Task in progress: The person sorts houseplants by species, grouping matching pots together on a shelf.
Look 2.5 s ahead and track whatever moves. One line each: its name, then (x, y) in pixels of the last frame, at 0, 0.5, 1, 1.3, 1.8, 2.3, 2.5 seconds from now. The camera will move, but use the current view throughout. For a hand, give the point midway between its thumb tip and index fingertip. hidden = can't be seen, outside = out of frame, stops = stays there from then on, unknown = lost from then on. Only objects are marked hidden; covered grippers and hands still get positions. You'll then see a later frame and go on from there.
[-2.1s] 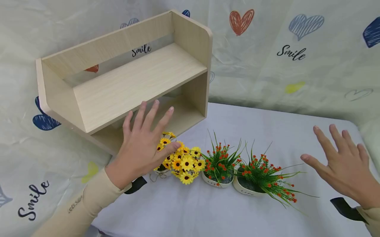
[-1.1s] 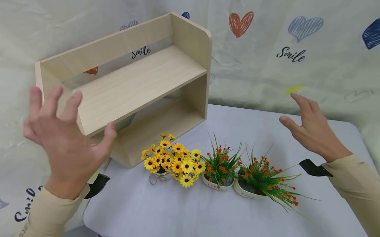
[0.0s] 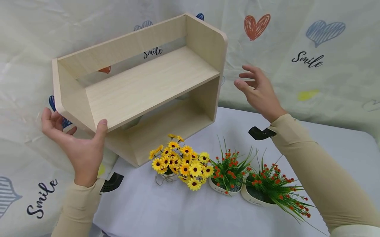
light wooden two-tier shelf: (151, 90) (151, 90) (150, 89) (151, 89) (152, 89) (156, 90) (160, 90)
left hand: (79, 114) (89, 120) stops
right hand: (244, 72) (227, 64) (222, 62) (220, 61) (221, 60) (227, 63) (231, 65)

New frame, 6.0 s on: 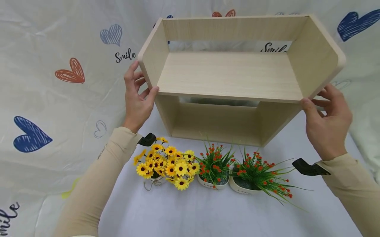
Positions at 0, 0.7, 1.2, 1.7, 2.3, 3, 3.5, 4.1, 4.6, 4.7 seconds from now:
orange flowers in white Life pot: (251, 176) (251, 176) (251, 176) (251, 176) (251, 176) (253, 175) (266, 161) (287, 137) (274, 94) (268, 82)
right hand: (318, 90) (318, 137) (289, 165) (269, 179) (264, 179) (264, 180) unknown

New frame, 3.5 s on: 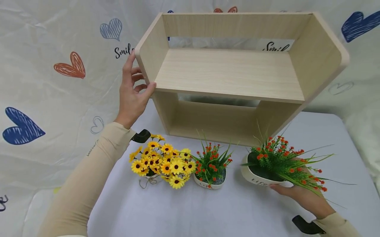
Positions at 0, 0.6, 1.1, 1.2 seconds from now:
orange flowers in white Life pot: (263, 161) (285, 138) (272, 95) (266, 83)

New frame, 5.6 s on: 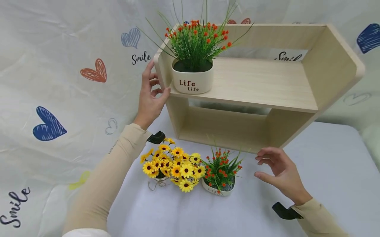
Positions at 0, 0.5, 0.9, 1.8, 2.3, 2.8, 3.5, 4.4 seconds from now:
orange flowers in white Life pot: (219, 176) (219, 176) (219, 176) (219, 175) (219, 173) (226, 169) (239, 161) (276, 131)
right hand: (264, 164) (247, 175) (238, 180) (230, 181) (232, 181) (237, 177) (251, 168) (293, 138)

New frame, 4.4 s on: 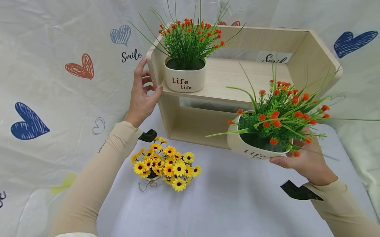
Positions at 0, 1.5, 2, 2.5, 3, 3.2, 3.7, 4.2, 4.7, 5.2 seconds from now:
orange flowers in white Life pot: (266, 128) (257, 68) (261, 66) (269, 66) stops
right hand: (281, 135) (271, 77) (276, 72) (282, 74) (287, 75) (296, 80) (266, 129) (221, 160) (196, 176) (187, 172)

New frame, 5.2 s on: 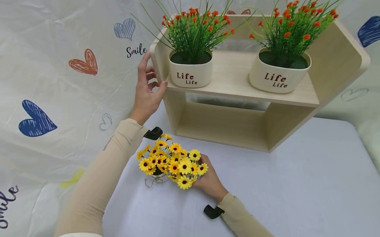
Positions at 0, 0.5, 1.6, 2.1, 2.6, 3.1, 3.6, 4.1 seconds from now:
yellow daisies in small white pot: (185, 169) (186, 169) (215, 155) (233, 137) (244, 127) (249, 125) (253, 124) (253, 124)
right hand: (194, 168) (192, 165) (221, 153) (236, 138) (248, 132) (254, 128) (258, 126) (259, 130)

